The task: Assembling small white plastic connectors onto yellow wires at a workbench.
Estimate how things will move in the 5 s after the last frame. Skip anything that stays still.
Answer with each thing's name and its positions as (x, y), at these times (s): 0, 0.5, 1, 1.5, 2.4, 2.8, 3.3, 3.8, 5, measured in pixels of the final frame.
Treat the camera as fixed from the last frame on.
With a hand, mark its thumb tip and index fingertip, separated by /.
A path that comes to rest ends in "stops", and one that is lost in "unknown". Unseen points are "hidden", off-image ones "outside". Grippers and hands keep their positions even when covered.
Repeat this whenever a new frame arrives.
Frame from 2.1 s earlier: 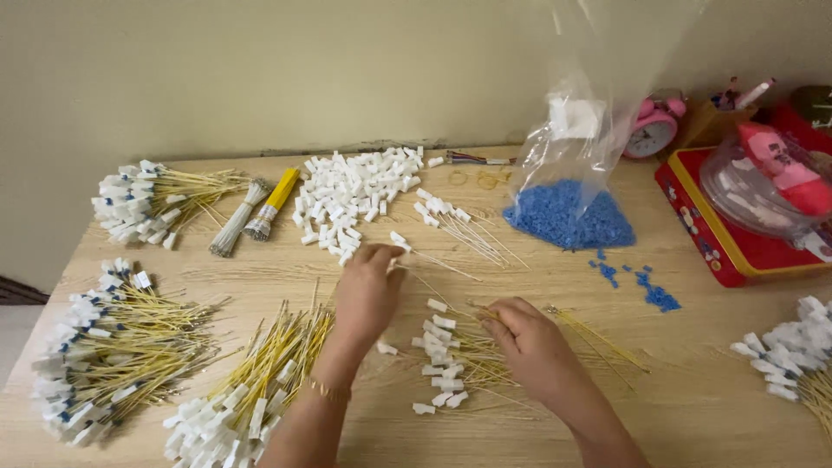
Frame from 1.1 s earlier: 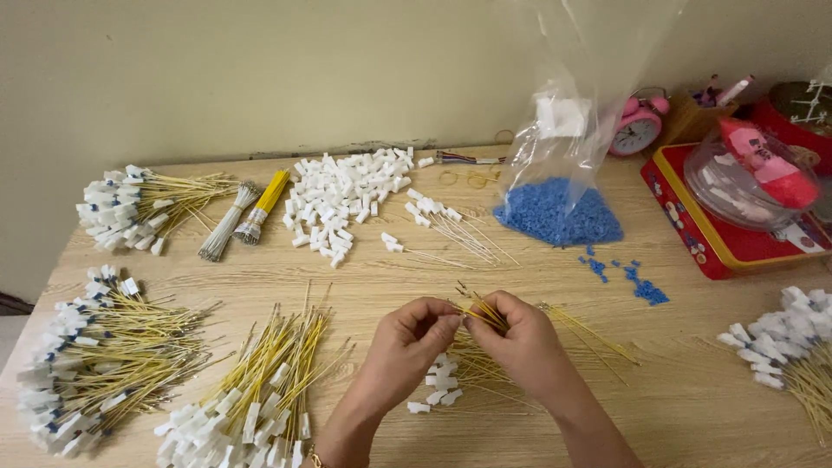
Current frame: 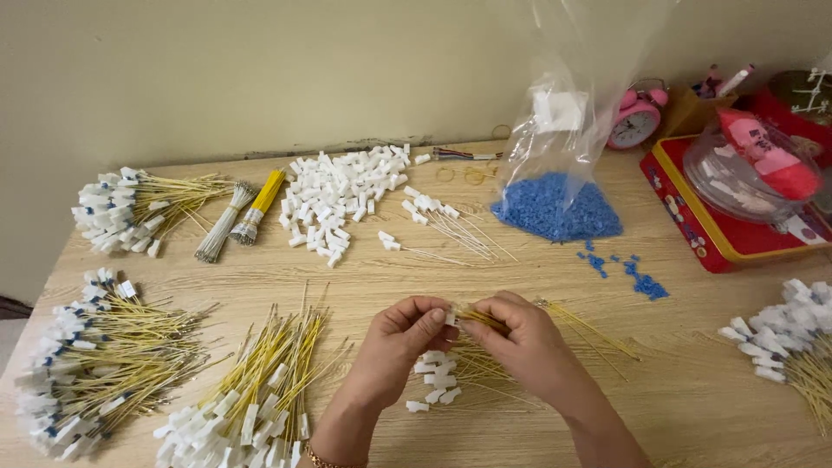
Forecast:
small bunch of yellow wires: (484, 319) (479, 311) (478, 306) (480, 299) (484, 306) (484, 307) (480, 311) (475, 316) (486, 304)
white connector with wire: (393, 244) (393, 244) (392, 245) (393, 256) (446, 304) (457, 314) (456, 314) (456, 314) hidden
white connector with wire: (385, 237) (385, 237) (385, 237) (385, 237) (385, 237) (385, 237) (385, 237) (385, 237) (455, 311)
left hand: (439, 313)/(449, 311) (448, 313)/(457, 310) (394, 252)/(392, 237) (397, 258)/(394, 253) (444, 307)/(451, 302) (442, 308)/(453, 306) (445, 306)/(454, 308) (450, 314)/(458, 321) (445, 299)/(451, 297)
right hand: (467, 327)/(470, 318) (469, 321)/(476, 327) (474, 316)/(474, 327) (476, 312)/(476, 318) (471, 318)/(469, 313) (473, 318)/(478, 311) (473, 323)/(478, 316) (467, 324)/(470, 320) (473, 313)/(473, 308)

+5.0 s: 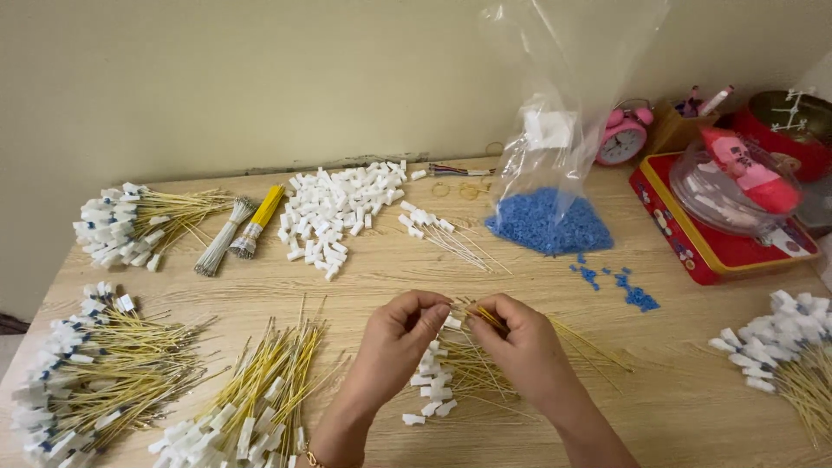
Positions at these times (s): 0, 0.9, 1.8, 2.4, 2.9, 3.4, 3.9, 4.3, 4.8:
small bunch of yellow wires: (484, 315) (492, 316) (482, 316) (480, 319) (503, 285) (516, 267) (514, 298) (506, 317) (502, 308)
white connector with wire: hidden hidden hidden hidden hidden (450, 228) (462, 293) (461, 311) (466, 315)
left hand: (443, 310)/(448, 308) (443, 316)/(452, 315) (449, 315)/(459, 316) (461, 316)/(468, 321) (452, 223)/(457, 212) (453, 232)/(451, 228) (455, 296)/(463, 287) (452, 311)/(462, 303) (456, 314)/(467, 305)
right hand: (470, 324)/(470, 319) (473, 327)/(476, 322) (469, 326)/(474, 325) (470, 326)/(471, 321) (498, 298)/(498, 294) (503, 273)/(499, 270) (494, 305)/(493, 305) (486, 320)/(487, 310) (488, 317)/(493, 317)

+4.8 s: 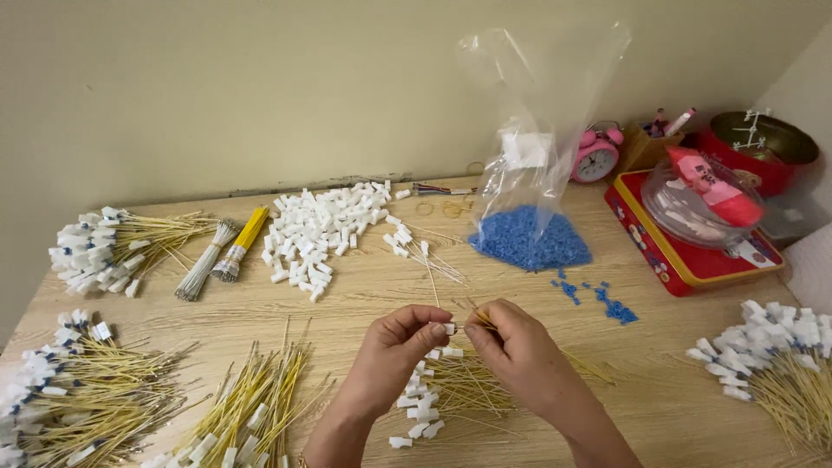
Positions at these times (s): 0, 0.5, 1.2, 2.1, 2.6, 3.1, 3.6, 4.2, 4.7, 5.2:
small bunch of yellow wires: (484, 321) (476, 326) (467, 328) (493, 298) (492, 309) (483, 323) (476, 326) (466, 331) (475, 310) (488, 317)
white connector with wire: hidden hidden hidden (430, 241) (420, 290) (434, 317) (440, 319) (437, 333) hidden hidden
white connector with wire: hidden hidden hidden hidden hidden hidden hidden hidden (411, 253) (432, 329)
left hand: (439, 329)/(450, 319) (439, 330)/(449, 325) (440, 331)/(446, 328) (435, 246)/(426, 241) (420, 290)/(426, 281) (415, 310)/(429, 302) (422, 311)/(434, 306) (433, 308)/(436, 301) (412, 260)/(414, 251) (433, 312)/(436, 307)
right hand: (470, 330)/(475, 330) (460, 333)/(471, 339) (457, 336)/(464, 335) (483, 307)/(477, 297) (469, 314)/(467, 308) (462, 327)/(466, 323) (461, 330)/(466, 323) (457, 336)/(460, 339) (471, 314)/(474, 314) (468, 324)/(466, 316)

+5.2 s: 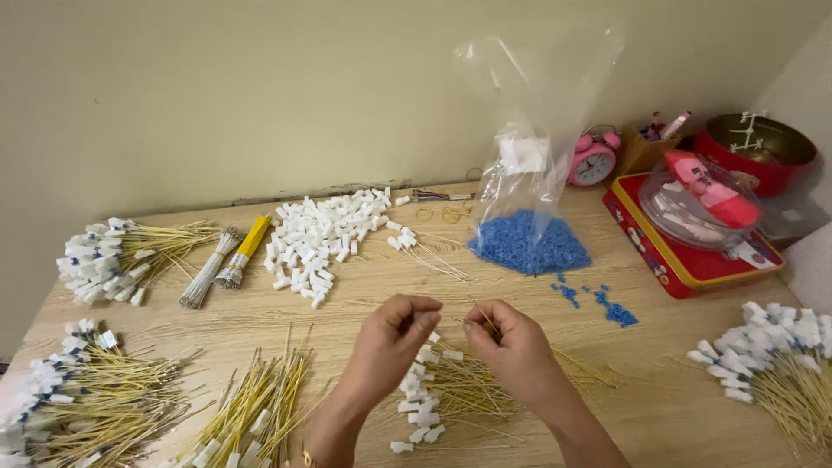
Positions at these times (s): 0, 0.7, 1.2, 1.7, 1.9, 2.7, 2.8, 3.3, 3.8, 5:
small bunch of yellow wires: (489, 324) (486, 334) (484, 339) (472, 331) (470, 330) (470, 311) (472, 312) (480, 329) (477, 334) hidden
white connector with wire: (433, 335) (442, 330) (447, 336) (450, 335) (454, 337) hidden hidden hidden hidden hidden
white connector with wire: hidden hidden hidden hidden hidden (392, 250) (396, 264) (435, 331) (435, 332) (443, 347)
left hand: (434, 318)/(437, 313) (429, 324)/(442, 320) (435, 329)/(447, 324) (442, 329)/(450, 329) (444, 330)/(454, 331) (396, 259)/(394, 243) (401, 268)/(399, 256) (419, 316)/(442, 320) (416, 312)/(441, 320) (429, 292)/(433, 299)
right hand: (469, 330)/(467, 322) (469, 341)/(468, 335) (465, 342)/(470, 337) (462, 339)/(467, 336) (464, 338)/(470, 336) (470, 320)/(469, 314) (469, 319)/(468, 315) (465, 334)/(465, 327) (464, 339)/(464, 330) (463, 351)/(465, 347)

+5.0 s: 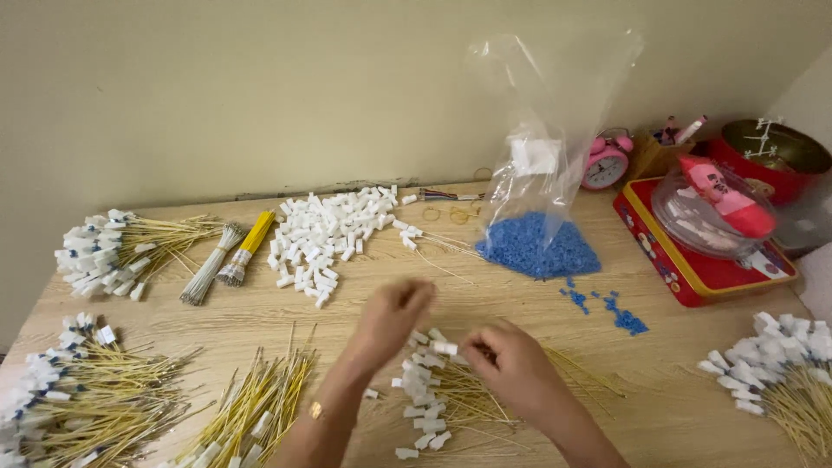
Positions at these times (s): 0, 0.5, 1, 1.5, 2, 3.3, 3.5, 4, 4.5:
few loose yellow wires: (585, 372) (585, 372) (549, 349) (581, 347) (564, 348) (492, 355) (488, 354) (490, 359) (488, 366)
white connector with wire: (445, 347) (477, 348) (477, 348) (477, 348) (477, 348) hidden hidden hidden hidden
white connector with wire: hidden hidden hidden hidden (410, 287) (447, 349) (442, 349) (441, 352) (446, 357)
left hand: (430, 291)/(434, 298) (413, 257)/(421, 237) (406, 291)/(406, 270) (399, 295)/(392, 289) (410, 292)/(408, 285) (433, 346)/(445, 342) (427, 345)/(442, 341) (425, 348)/(442, 344) (432, 351)/(445, 351)
right hand: (463, 352)/(465, 347) (559, 347)/(562, 338) (554, 358)/(562, 356) (574, 342)/(583, 346) (545, 359)/(557, 356) (471, 356)/(470, 345) (468, 356)/(465, 351) (473, 357)/(472, 349) (462, 364)/(462, 354)

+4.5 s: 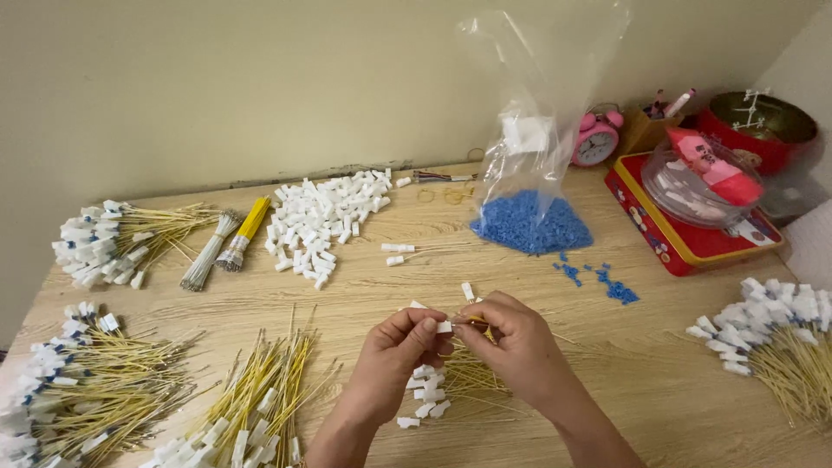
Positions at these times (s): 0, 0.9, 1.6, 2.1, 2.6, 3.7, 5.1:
few loose yellow wires: (482, 325) (518, 284) (494, 290) (466, 287) (464, 280) (462, 307) (470, 311)
white connector with wire: (395, 260) (395, 260) (395, 260) (395, 260) (391, 263) (433, 318) (438, 317)
white connector with wire: hidden (484, 300) (482, 298) (460, 292) (443, 303) stops
left hand: (429, 321)/(442, 321) (436, 351)/(436, 346) (462, 323)/(453, 307) (432, 313)/(428, 301) (393, 274)/(380, 266) (428, 310)/(437, 313) (428, 312)/(437, 306)
right hand: (459, 331)/(459, 323) (511, 290)/(515, 304) (489, 305)/(506, 306) (458, 307)/(475, 300) (460, 286)/(469, 289) (455, 314)/(451, 317) (456, 321)/(459, 314)

